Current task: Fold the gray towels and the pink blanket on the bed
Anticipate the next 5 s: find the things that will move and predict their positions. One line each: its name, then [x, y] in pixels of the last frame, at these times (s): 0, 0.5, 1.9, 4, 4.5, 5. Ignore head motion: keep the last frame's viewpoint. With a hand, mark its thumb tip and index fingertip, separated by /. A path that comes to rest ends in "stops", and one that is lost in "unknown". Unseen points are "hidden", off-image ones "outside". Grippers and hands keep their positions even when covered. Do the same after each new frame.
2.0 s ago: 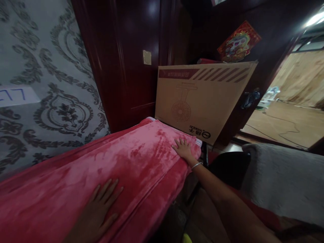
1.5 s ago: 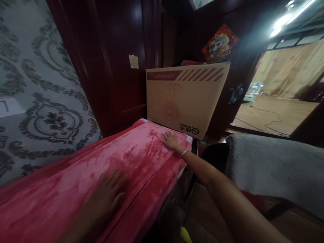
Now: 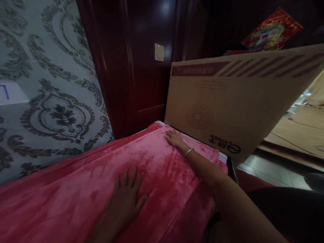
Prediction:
pink fleece blanket: [119, 182] [119, 182] [119, 182] [111, 192] [112, 187] [109, 186]
left hand: [144, 193]/[143, 173] [121, 178]/[121, 166] [96, 181]/[92, 170] unknown

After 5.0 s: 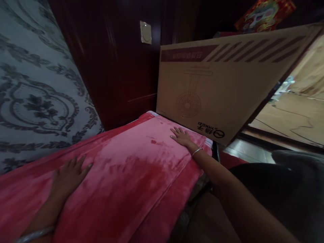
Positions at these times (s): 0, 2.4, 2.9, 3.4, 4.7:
pink fleece blanket: [101, 175] [61, 237] outside outside [95, 214]
right hand: [170, 136]/[170, 130] [149, 226]/[134, 220] outside/[117, 237] outside/[120, 237] outside

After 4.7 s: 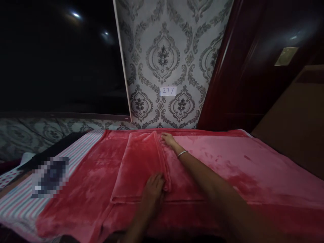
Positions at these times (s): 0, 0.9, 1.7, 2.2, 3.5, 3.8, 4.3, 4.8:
pink fleece blanket: [190, 165] [187, 166] [198, 167] [199, 162] [196, 164] [197, 164] [193, 160] [196, 162]
left hand: [158, 189]/[166, 182] [157, 189]/[165, 182] [182, 187]/[189, 180] [188, 182]/[192, 178] [146, 198]/[143, 202] [146, 198]/[144, 203] [144, 197]/[141, 202] [146, 197]/[141, 201]
right hand: [159, 136]/[159, 135] [156, 137]/[157, 133] [174, 137]/[175, 130] unknown

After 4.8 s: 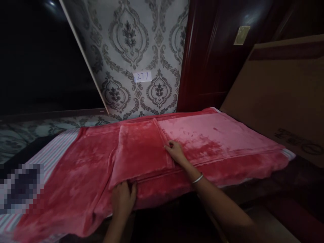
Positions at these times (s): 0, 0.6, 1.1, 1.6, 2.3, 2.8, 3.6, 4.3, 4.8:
left hand: [132, 182]/[129, 187] [140, 174]/[144, 170] unknown
right hand: [163, 148]/[167, 150] [164, 147]/[166, 148] [160, 154]/[165, 155] [162, 149]/[165, 151] unknown

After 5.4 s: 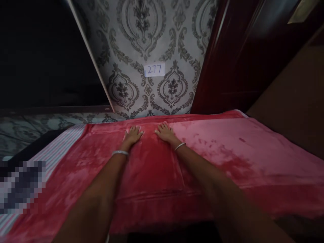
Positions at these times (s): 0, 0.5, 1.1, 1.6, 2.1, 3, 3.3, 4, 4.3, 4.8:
left hand: [142, 131]/[139, 127] [143, 151]/[141, 141] [144, 151]/[142, 141] [147, 167]/[146, 153] [137, 192]/[145, 188] [140, 173]/[136, 156] [137, 170]/[134, 155] [141, 144]/[136, 136] [141, 145]/[137, 136] [141, 132]/[137, 127]
right hand: [154, 131]/[156, 126] [160, 150]/[160, 140] [174, 165]/[173, 148] [173, 173]/[169, 162] [180, 183]/[171, 181] [157, 171]/[159, 154] [160, 166]/[160, 151] [155, 146]/[157, 137] [153, 131]/[155, 124] [155, 132]/[159, 126]

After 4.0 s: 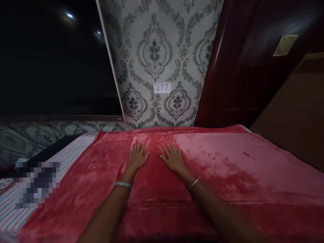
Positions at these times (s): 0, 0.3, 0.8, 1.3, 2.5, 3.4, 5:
left hand: [147, 152]/[143, 145] [148, 152]/[144, 144] [149, 140]/[145, 136] [145, 142]/[142, 137] [144, 144]/[141, 140] [152, 166]/[150, 154] [180, 157]/[180, 149]
right hand: [161, 154]/[163, 146] [159, 140]/[161, 134] [161, 142]/[165, 136] [163, 141]/[164, 137] [165, 142]/[165, 137] [160, 164]/[160, 153] unknown

